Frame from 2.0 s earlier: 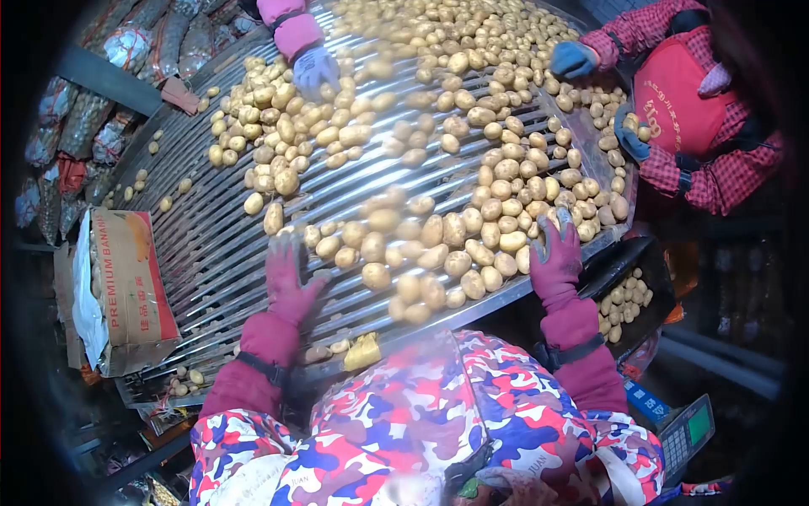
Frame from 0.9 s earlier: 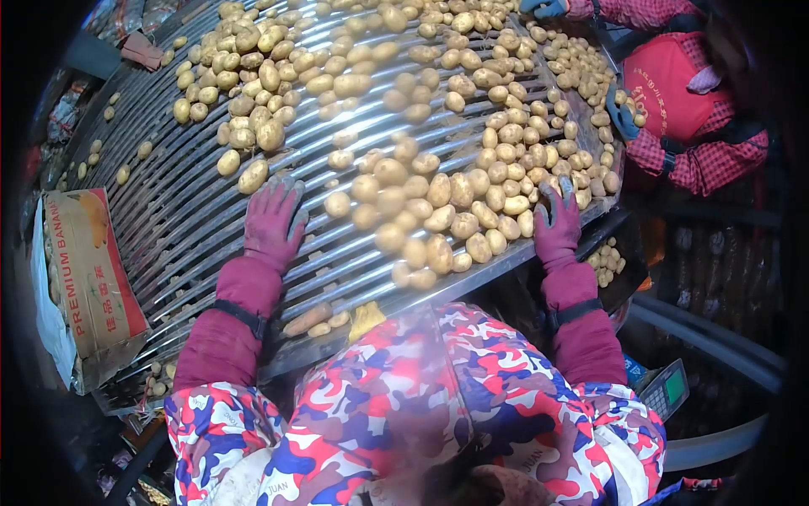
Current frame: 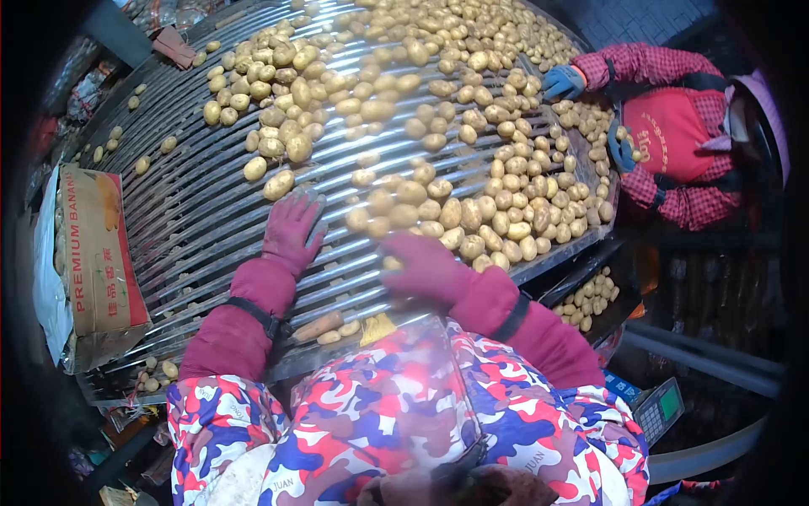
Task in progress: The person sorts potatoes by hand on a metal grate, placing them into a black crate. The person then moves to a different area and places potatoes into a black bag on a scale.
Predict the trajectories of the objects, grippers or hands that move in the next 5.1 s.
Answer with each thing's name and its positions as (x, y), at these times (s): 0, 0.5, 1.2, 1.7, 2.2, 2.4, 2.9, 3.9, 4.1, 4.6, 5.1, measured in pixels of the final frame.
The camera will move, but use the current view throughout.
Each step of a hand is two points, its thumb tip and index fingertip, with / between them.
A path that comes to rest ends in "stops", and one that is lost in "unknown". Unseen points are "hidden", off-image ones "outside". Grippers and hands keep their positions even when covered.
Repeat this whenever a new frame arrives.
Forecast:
handful of yellow potatoes: (394, 263) (432, 243) (443, 244) (428, 250) (419, 227) (422, 234) (547, 287) (582, 310) (594, 291) (558, 242) (539, 235)
oblong yellow potato: (278, 185) (278, 185) (321, 155) hidden hidden hidden hidden hidden hidden hidden hidden
left hand: (320, 231)/(320, 199) (296, 204)/(281, 172) (327, 168)/(325, 135) (404, 209)/(404, 188) (418, 201)/(414, 181) (405, 203)/(415, 170) (543, 244)/(543, 236) (545, 270)/(558, 255) (549, 272)/(563, 250) (560, 223)/(573, 228) (545, 210)/(557, 220)
right hand: (389, 279)/(383, 257) (427, 227)/(407, 230) (435, 233)/(413, 219) (417, 230)/(402, 212) (427, 232)/(412, 217) (423, 238)/(414, 216) (575, 284)/(547, 278) (595, 302)/(585, 294) (609, 288)/(599, 273) (544, 263)/(572, 226) (523, 264)/(552, 223)

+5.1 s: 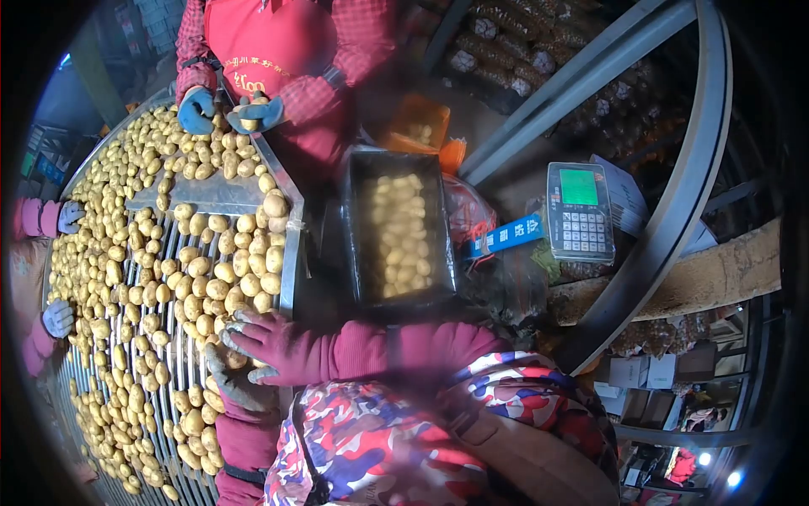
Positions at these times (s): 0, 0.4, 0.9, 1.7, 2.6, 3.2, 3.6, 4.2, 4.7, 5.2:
black plastic bag of potatoes: (399, 230) (399, 230) (399, 230) (399, 230) (399, 246) (393, 235) (401, 235) (399, 232) (402, 231) (405, 235)
left hand: (210, 347)/(233, 318) (193, 356)/(225, 345) (204, 399)/(172, 382) (347, 334)/(339, 295) (401, 331)/(398, 292) (398, 330)/(396, 295) (404, 332)/(399, 296) (405, 332)/(404, 300) (408, 324)/(411, 298) (280, 332)/(294, 322)
right hand: (261, 383)/(231, 333) (262, 388)/(232, 338) (263, 377)/(239, 347) (446, 292)/(435, 291) (515, 264)/(508, 261) (446, 288)/(442, 288) (482, 272)/(478, 275) (482, 258)/(486, 247) (460, 280)/(464, 270) (475, 302)/(477, 296)

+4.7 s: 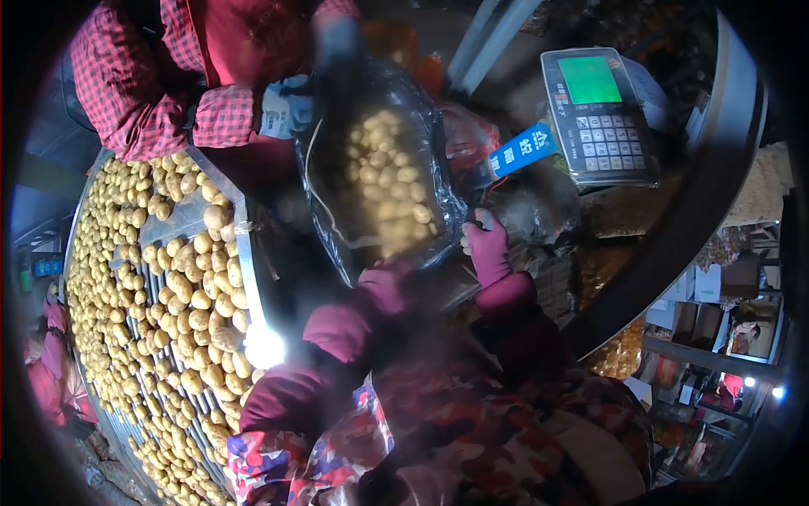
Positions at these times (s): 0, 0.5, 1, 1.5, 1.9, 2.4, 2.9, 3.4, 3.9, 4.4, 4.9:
black plastic bag of potatoes: (386, 180) (395, 181) (380, 183) (367, 236) (353, 315) (343, 342) (335, 365) stops
long beige string: (313, 190) (274, 214) (177, 265) (203, 369) (210, 478) (227, 457) (235, 453) hidden hidden hidden hidden
left hand: (410, 295)/(408, 262) (230, 380)/(244, 362) (153, 503)/(145, 493) outside outside (191, 494)/(182, 487) (281, 448)/(273, 434) (289, 446)/(270, 428) (299, 440)/(261, 428) (313, 439)/(277, 427) (309, 425)/(272, 412)
right hand: (463, 226)/(467, 211) (491, 244)/(493, 237) (417, 249)/(414, 236) (346, 335)/(337, 320) (381, 336)/(374, 320) (305, 379)/(285, 372) (271, 418)/(248, 412) (264, 423)/(249, 410) (335, 449)/(324, 431) (549, 406)/(589, 401) (547, 358)/(570, 340)

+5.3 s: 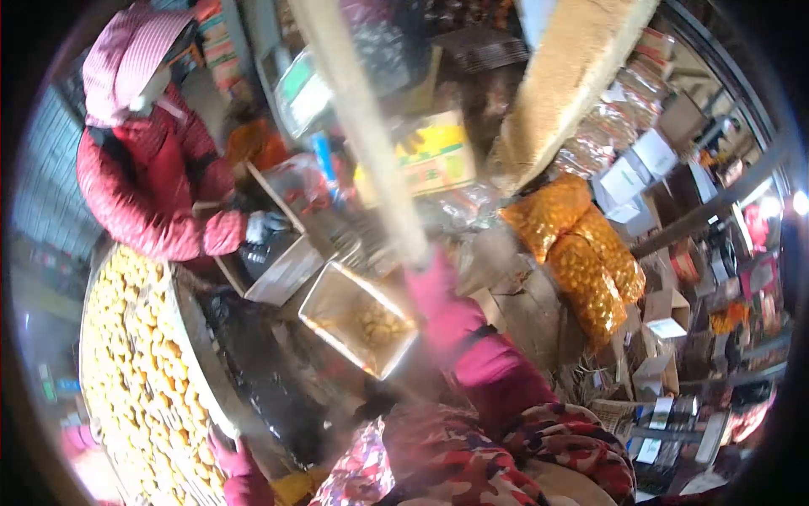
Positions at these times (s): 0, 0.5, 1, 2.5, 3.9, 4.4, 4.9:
left hand: (238, 437)/(209, 425) (213, 433)/(196, 419) (212, 340)/(183, 312) (366, 194)/(348, 178) (389, 206)/(350, 207) (411, 206)/(373, 201) (461, 245)/(440, 226)
right hand: (402, 263)/(428, 243) (419, 262)/(441, 240) (414, 271)/(441, 250) (415, 271)/(429, 242) (476, 315)/(464, 300) (539, 332)/(538, 334) (536, 326)/(532, 327)

